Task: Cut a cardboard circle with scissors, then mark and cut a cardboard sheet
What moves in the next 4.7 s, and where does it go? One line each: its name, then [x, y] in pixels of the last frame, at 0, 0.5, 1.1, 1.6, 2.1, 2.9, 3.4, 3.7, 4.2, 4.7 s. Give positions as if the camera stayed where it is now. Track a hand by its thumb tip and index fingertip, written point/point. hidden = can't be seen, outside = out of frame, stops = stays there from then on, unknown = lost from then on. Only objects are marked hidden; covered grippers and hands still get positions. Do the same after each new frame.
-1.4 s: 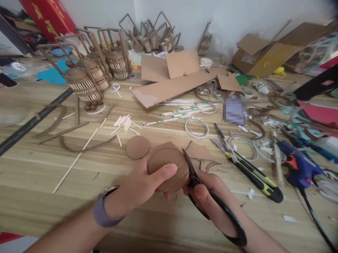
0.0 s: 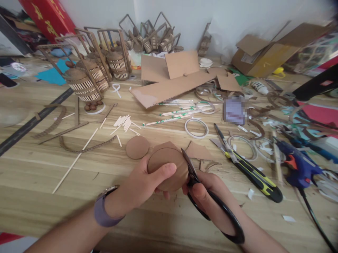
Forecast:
left hand: [181, 164]/[173, 162] [183, 166]/[175, 156] [183, 168]/[174, 158] [184, 168]/[173, 159] stops
right hand: [198, 190]/[187, 199] [208, 192]/[188, 197] [214, 195]/[194, 205] [208, 190]/[195, 203] [205, 188]/[189, 199] [217, 194]/[192, 204] [221, 197]/[189, 204] [216, 195]/[187, 201] [217, 194]/[204, 209] [213, 195]/[194, 206]

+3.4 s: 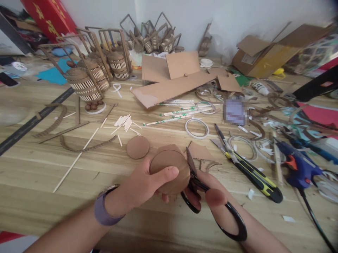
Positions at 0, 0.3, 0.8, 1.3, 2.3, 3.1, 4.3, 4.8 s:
left hand: [184, 169]/[174, 163] [185, 169]/[174, 162] [184, 170]/[175, 164] [184, 171]/[177, 160] [183, 170]/[178, 158] [183, 170]/[178, 156] [181, 161]/[173, 163] [179, 161]/[176, 163]
right hand: [222, 196]/[190, 203] [217, 195]/[188, 201] [218, 194]/[205, 209] [214, 195]/[194, 206] [212, 189]/[188, 200] [212, 190]/[188, 201] [206, 191]/[187, 198] [212, 193]/[203, 207]

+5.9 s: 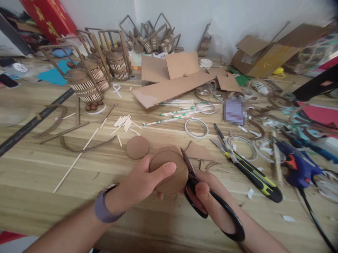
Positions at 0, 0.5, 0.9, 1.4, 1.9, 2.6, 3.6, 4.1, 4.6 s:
right hand: [202, 187]/[190, 202] [198, 188]/[187, 198] [198, 188]/[186, 198] [199, 186]/[186, 197] [196, 187]/[186, 197] [197, 184]/[187, 196] [211, 199]/[198, 201] unknown

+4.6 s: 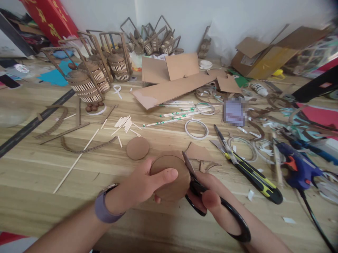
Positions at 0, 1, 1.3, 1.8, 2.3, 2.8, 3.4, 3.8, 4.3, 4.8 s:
large brown cardboard circle: [170, 178] [174, 167] [170, 170] [170, 170] [170, 170] stops
left hand: [181, 170]/[173, 168] [183, 170]/[178, 177] [184, 167]/[178, 167] [182, 167]/[175, 167] [181, 167]/[175, 166] [182, 168]/[178, 164] [183, 170]/[176, 168] [183, 171]/[176, 169] [184, 171]/[178, 172] [185, 171]/[178, 172]
right hand: [213, 198]/[201, 206] [209, 185]/[202, 203] [204, 187]/[198, 204] [211, 189]/[200, 205] [208, 187]/[200, 205] [204, 184]/[202, 207] [203, 187]/[203, 209] [201, 186]/[202, 210] [201, 187]/[202, 208] [200, 189]/[194, 205]

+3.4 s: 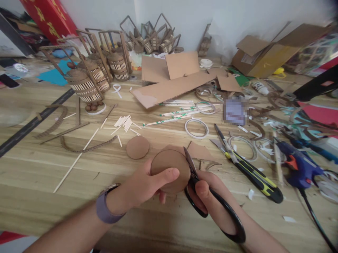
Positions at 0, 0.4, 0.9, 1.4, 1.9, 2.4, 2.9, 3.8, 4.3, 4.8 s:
left hand: [183, 170]/[176, 167] [183, 170]/[177, 169] [184, 170]/[178, 171] [185, 170]/[178, 171] [183, 170]/[178, 173] [187, 172]/[179, 174] [183, 169]/[177, 167] [182, 171]/[177, 167] [181, 171]/[175, 167] [182, 173]/[174, 169]
right hand: [203, 186]/[203, 208] [201, 185]/[203, 209] [202, 187]/[202, 207] [200, 189]/[194, 205] [198, 190]/[182, 204] [199, 189]/[177, 203] [214, 193]/[202, 207] [216, 198]/[192, 200] [209, 194]/[199, 204] [207, 190]/[192, 201]

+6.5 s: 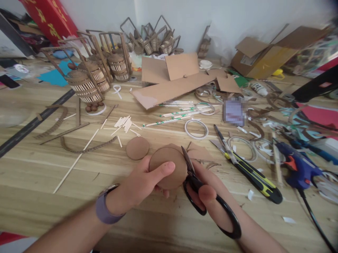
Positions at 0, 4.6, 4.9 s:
right hand: [209, 193]/[174, 169] [198, 187]/[180, 195] [198, 187]/[178, 192]

